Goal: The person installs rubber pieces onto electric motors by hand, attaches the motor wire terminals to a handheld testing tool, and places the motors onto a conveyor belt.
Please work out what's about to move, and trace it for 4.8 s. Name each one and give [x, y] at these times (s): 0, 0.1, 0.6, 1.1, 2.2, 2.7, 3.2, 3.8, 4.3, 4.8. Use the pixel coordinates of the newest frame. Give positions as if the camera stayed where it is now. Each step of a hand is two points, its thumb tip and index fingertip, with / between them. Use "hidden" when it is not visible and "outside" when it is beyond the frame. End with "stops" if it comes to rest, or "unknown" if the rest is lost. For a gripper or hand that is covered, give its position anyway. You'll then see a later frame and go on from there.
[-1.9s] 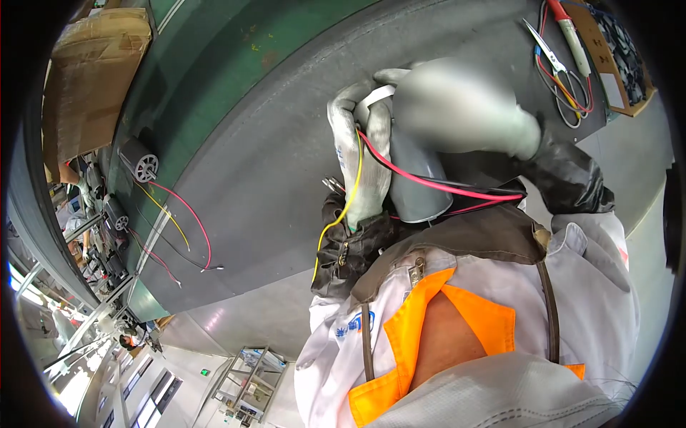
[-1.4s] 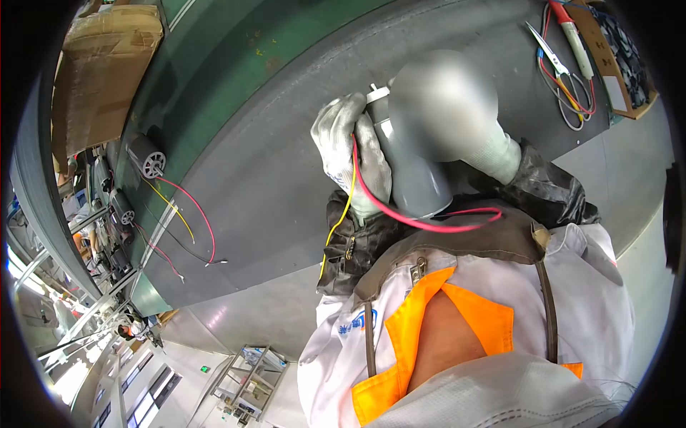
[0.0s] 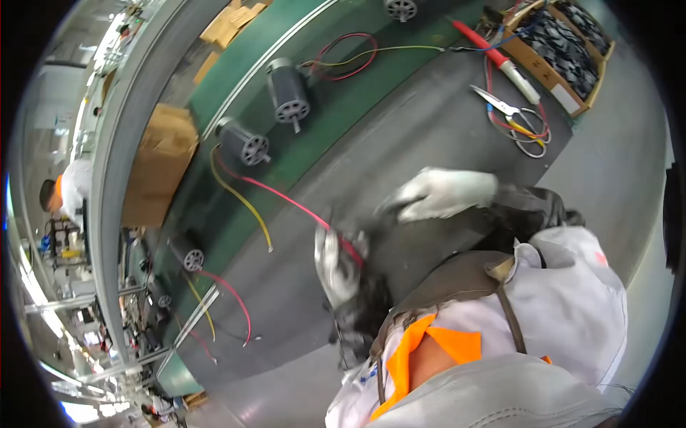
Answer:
grey electric motor with wires: [244, 142] [243, 142] [246, 144] [236, 162] stops
blue test cable with clip: [472, 48] [472, 48] [448, 129] [408, 193] [414, 173] [416, 172] [403, 177] [407, 172] [409, 172] [424, 163]
red and white test probe: [499, 61] [499, 61] [499, 61] [499, 61] [499, 61] [498, 53] [310, 131] [297, 153] [380, 74] [507, 66]
left hand: [326, 234]/[327, 213] [330, 270]/[327, 246] [378, 270]/[390, 263] [347, 206]/[361, 192] [368, 196]/[383, 177] [358, 196]/[377, 182] [361, 195]/[372, 179] [364, 194]/[377, 174] [357, 198]/[376, 178] [366, 186]/[381, 176]
right hand: [405, 222]/[383, 209] [459, 139]/[442, 117] [435, 143]/[430, 151] [400, 199]/[368, 173] [404, 185]/[376, 157] [514, 73]/[515, 59] [337, 120]/[324, 115] [309, 149]/[306, 140] [403, 76]/[398, 65] [485, 140]/[456, 115]

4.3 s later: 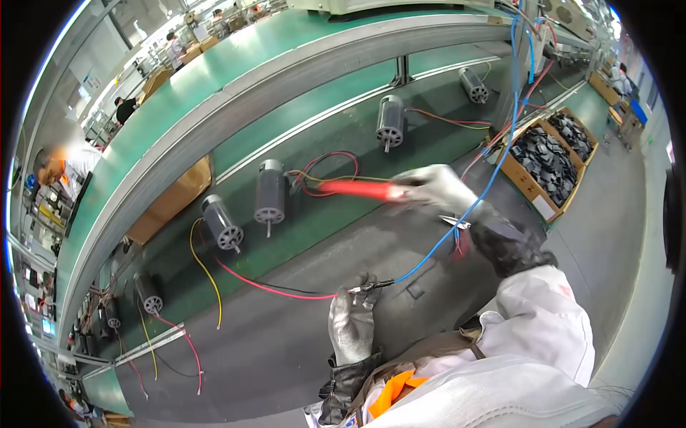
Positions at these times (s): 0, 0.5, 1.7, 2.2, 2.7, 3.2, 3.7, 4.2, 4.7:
grey electric motor with wires: [270, 193] [270, 193] [316, 260] [401, 314] [403, 317] [406, 316] [410, 313] [410, 313] [410, 308]
blue test cable with clip: [386, 282] [399, 276] hidden hidden hidden hidden hidden hidden hidden
red and white test probe: [381, 192] [497, 183] stops
black rubber piece: [416, 290] [416, 290] [416, 290] [413, 271] [394, 282] [394, 281] [398, 279] [395, 277] [392, 276]
left hand: [336, 295]/[356, 281] [345, 285]/[359, 279] [332, 263]/[303, 249] [382, 278]/[380, 269] [375, 280]/[381, 272] [382, 279]/[385, 270] [389, 276]/[389, 268] [388, 277]/[383, 265] [381, 284]/[384, 267]
right hand: [399, 197]/[397, 185] [455, 262]/[435, 238] [429, 288]/[419, 267] [425, 270]/[418, 262] [400, 275]/[396, 275] [399, 278]/[387, 256] [403, 279]/[398, 277] [394, 279]/[390, 261] [409, 265]/[399, 260]

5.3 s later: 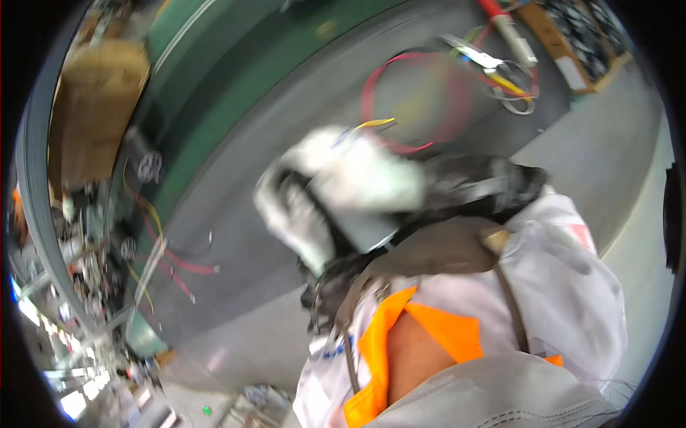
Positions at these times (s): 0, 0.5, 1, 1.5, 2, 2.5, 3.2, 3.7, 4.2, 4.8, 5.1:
grey electric motor with wires: [356, 219] [323, 203] [354, 185] [387, 170] [397, 172] [398, 179] [395, 185] [392, 181] [371, 173] [204, 54] [205, 51]
black rubber piece: hidden hidden hidden [372, 127] [345, 136] [353, 135] [360, 132] [365, 131] [341, 137] hidden hidden
left hand: [292, 185]/[278, 166] [276, 184]/[295, 178] [309, 150]/[312, 130] [315, 142]/[319, 125] [323, 138]/[328, 121] [333, 134]/[333, 121] [342, 136]/[327, 121] [341, 144]/[349, 124] [399, 214]/[367, 201] [286, 197]/[283, 188] [352, 246]/[338, 239]
right hand: [318, 180]/[290, 167] [571, 33]/[563, 22] [571, 26]/[572, 23] [393, 113]/[375, 106] [352, 127]/[331, 106] [356, 130]/[364, 132] [358, 123]/[349, 106] [382, 110]/[367, 109] [427, 199]/[373, 164] [517, 51]/[504, 41] outside

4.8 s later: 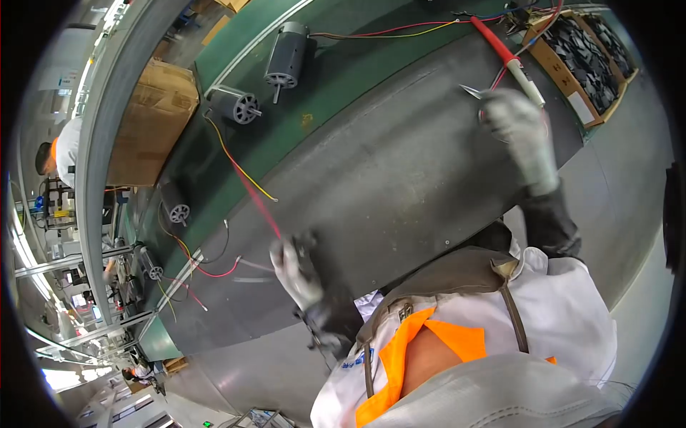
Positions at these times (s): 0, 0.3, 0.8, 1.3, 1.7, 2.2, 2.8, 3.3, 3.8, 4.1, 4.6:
grey electric motor with wires: [234, 104] [233, 106] [218, 137] stops
blue test cable with clip: [495, 18] [520, 11] [424, 205] [404, 198] [406, 189] [411, 176] [390, 163] [390, 170] [380, 167] [390, 158] [409, 149]
red and white test probe: [509, 60] [509, 60] [509, 60] [509, 60] [509, 60] [509, 60] [510, 42] [374, 69] [297, 115] [367, 77] [531, 67]
left hand: [290, 244]/[290, 236] [342, 289]/[332, 282] [360, 247]/[370, 232] [334, 182]/[351, 171] [340, 166]/[350, 172] [356, 159]/[366, 161] [335, 176]/[349, 160] [335, 182]/[351, 169] [336, 177]/[342, 158] [339, 175]/[347, 160] [347, 150]/[370, 146]
right hand: [491, 108]/[481, 97] [528, 15]/[515, 6] [411, 227]/[396, 216] [398, 196]/[362, 157] [392, 193]/[361, 149] [396, 179]/[366, 137] [494, 79]/[492, 57] [386, 77]/[385, 72] [303, 112]/[298, 106] [382, 75]/[377, 63] [496, 122]/[478, 73]

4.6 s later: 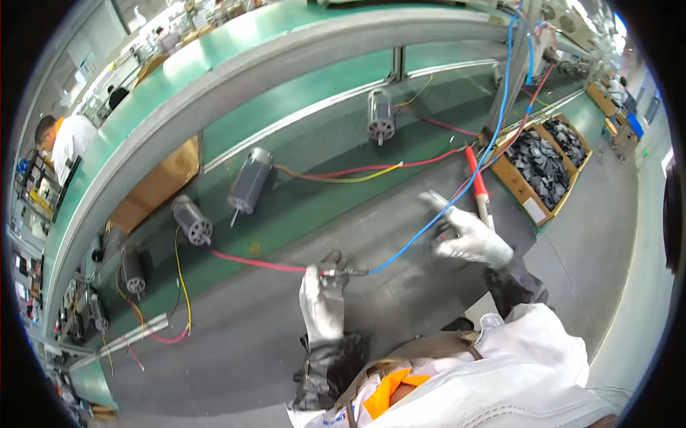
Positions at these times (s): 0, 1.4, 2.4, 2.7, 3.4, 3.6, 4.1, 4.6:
grey electric motor with wires: [250, 180] [363, 298] [381, 300] [381, 297] [381, 298] [382, 297] [385, 296] [391, 287]
black rubber piece: hidden hidden [421, 262] [422, 258] [373, 268] [372, 268] [374, 268] [381, 263]
left hand: [309, 267]/[329, 266] [365, 307]/[326, 294] [354, 275]/[343, 265] [355, 272]/[348, 261] [353, 268]/[360, 260] [353, 268]/[361, 260] [363, 266]/[360, 258] [371, 263]/[363, 253]
right hand: [435, 251]/[425, 209] [538, 162]/[536, 152] [432, 260]/[430, 244] [429, 258]/[427, 246] [380, 260]/[370, 257] [380, 261]/[366, 256] [380, 261]/[369, 254] [384, 257]/[370, 241]

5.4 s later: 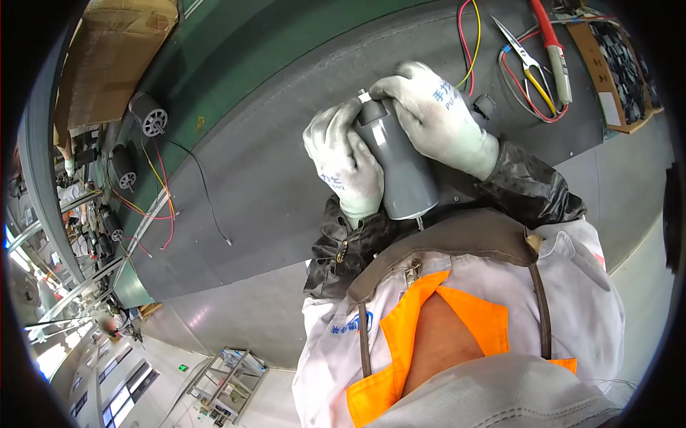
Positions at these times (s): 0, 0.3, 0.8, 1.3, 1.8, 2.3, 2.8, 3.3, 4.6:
grey electric motor with wires: [398, 160] [401, 164] [365, 190] [390, 176] [397, 174] [400, 175] [402, 173] [413, 168] [410, 167]
black rubber piece: [485, 106] [485, 106] [485, 106] [443, 111] [395, 119] [390, 128] [390, 130] [399, 123] [383, 128]
left hand: [353, 132]/[355, 104] [350, 135]/[356, 105] [305, 154]/[309, 140] [315, 143]/[338, 118] [351, 127]/[358, 112] [364, 126]/[367, 113] [365, 127]/[365, 116] [383, 121]/[370, 106] [368, 169]/[361, 152]
right hand: [394, 101]/[376, 89] [396, 101]/[382, 91] [441, 174]/[425, 166] [391, 39]/[379, 29] [400, 118]/[372, 103] [387, 120]/[350, 92] [399, 123]/[379, 110] [419, 121]/[388, 87] [426, 144]/[412, 104]

